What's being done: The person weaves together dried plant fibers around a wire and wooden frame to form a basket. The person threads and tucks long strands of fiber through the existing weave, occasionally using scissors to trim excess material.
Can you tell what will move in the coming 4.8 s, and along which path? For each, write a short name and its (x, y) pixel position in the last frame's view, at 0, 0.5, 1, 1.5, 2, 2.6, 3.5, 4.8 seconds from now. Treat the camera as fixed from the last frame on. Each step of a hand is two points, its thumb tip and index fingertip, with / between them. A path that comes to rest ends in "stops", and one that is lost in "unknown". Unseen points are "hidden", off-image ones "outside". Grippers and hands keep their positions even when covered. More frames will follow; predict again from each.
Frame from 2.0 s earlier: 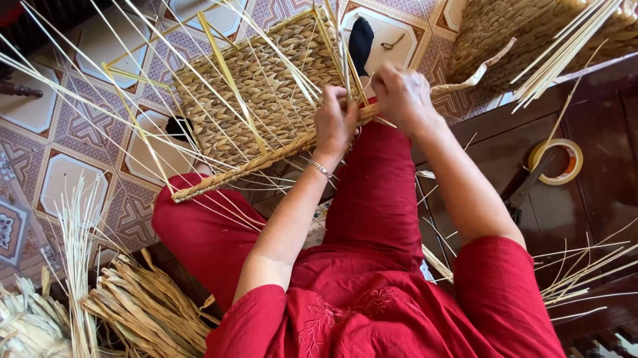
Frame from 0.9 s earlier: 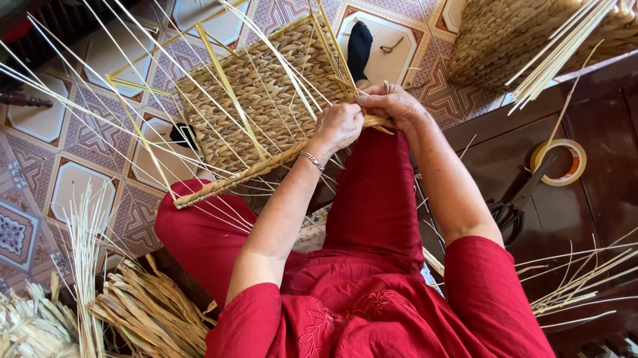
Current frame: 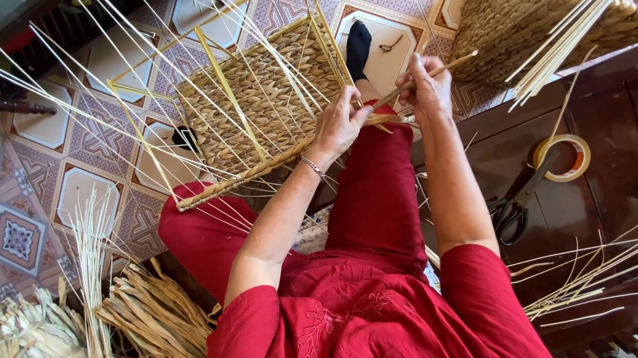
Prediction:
short pale dried fiber strand: (417, 80) (327, 93) (323, 129) (365, 161) (358, 145) (360, 153) (342, 174) (336, 180)
left hand: (370, 108)/(360, 97) (353, 93)/(358, 95) (353, 113)/(359, 110) (362, 136)/(367, 121) (345, 88)/(320, 67) (308, 136)/(318, 135) (342, 149)/(348, 139) (321, 133)/(322, 129)
right hand: (414, 55)/(413, 69) (365, 126)/(362, 132) (376, 100)/(373, 98) (359, 95)/(364, 88) (355, 89)/(349, 97) (360, 104)/(361, 92) (359, 129)/(358, 120) (352, 122)/(349, 118)

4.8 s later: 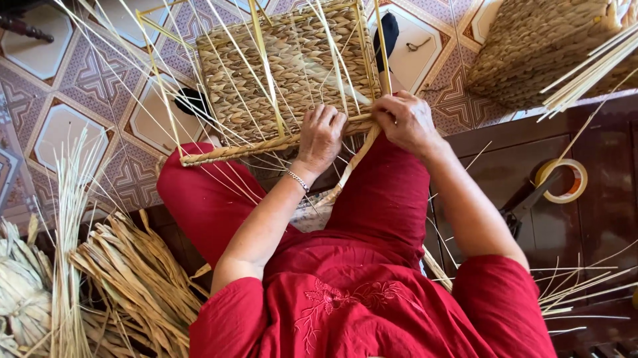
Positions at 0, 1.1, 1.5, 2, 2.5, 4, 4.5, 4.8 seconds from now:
unfinished woven basket with wire frame: (283, 80) (281, 85) (265, 97) (251, 105) (288, 81) (299, 77) (293, 79) (292, 81)
short pale dried fiber strand: (351, 167) (376, 141) (363, 145) (346, 158) (366, 154) (370, 155) (358, 143) hidden
long tan dried fiber strand: hidden (186, 224) (150, 222) (183, 239) (299, 154) (334, 185) (335, 188) (363, 141)
left hand: (342, 119)/(344, 115) (147, 196)/(148, 195) (155, 182)/(156, 186) (235, 164)/(229, 154) (385, 114)/(383, 112) (365, 115)/(375, 116) (344, 125)/(341, 123) (369, 150)/(350, 127)
right hand: (379, 113)/(376, 108) (397, 108)/(398, 101) (381, 115)/(379, 107) (369, 117)/(372, 111) (396, 122)/(399, 119) (385, 105)/(381, 102) (376, 105)/(381, 106) (375, 108)/(370, 90)

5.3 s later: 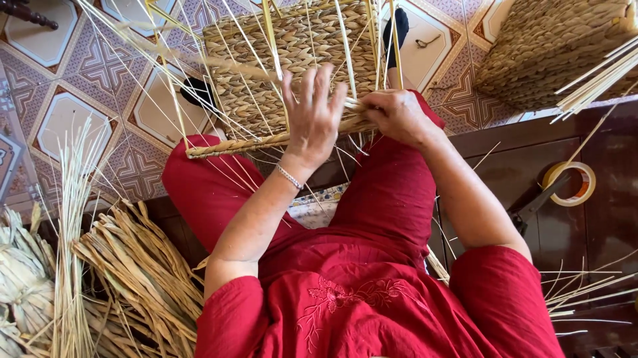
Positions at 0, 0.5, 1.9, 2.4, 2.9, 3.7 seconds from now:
unfinished woven basket with wire frame: (289, 72) (291, 72) (287, 73) (285, 73) (289, 76) (279, 82)
long tan dried fiber strand: (244, 70) (312, 81) (265, 148) (315, 145) (265, 152) (328, 160)
left hand: (338, 96)/(336, 95) (354, 93)/(354, 93) (338, 130)/(336, 123) (346, 78)/(337, 85) (347, 126)/(343, 127) (314, 141)/(308, 138)
right hand: (366, 112)/(362, 105) (373, 111)/(366, 101) (351, 110)/(346, 100) (357, 109)/(355, 101) (349, 107)/(349, 102) (352, 106)/(353, 101)

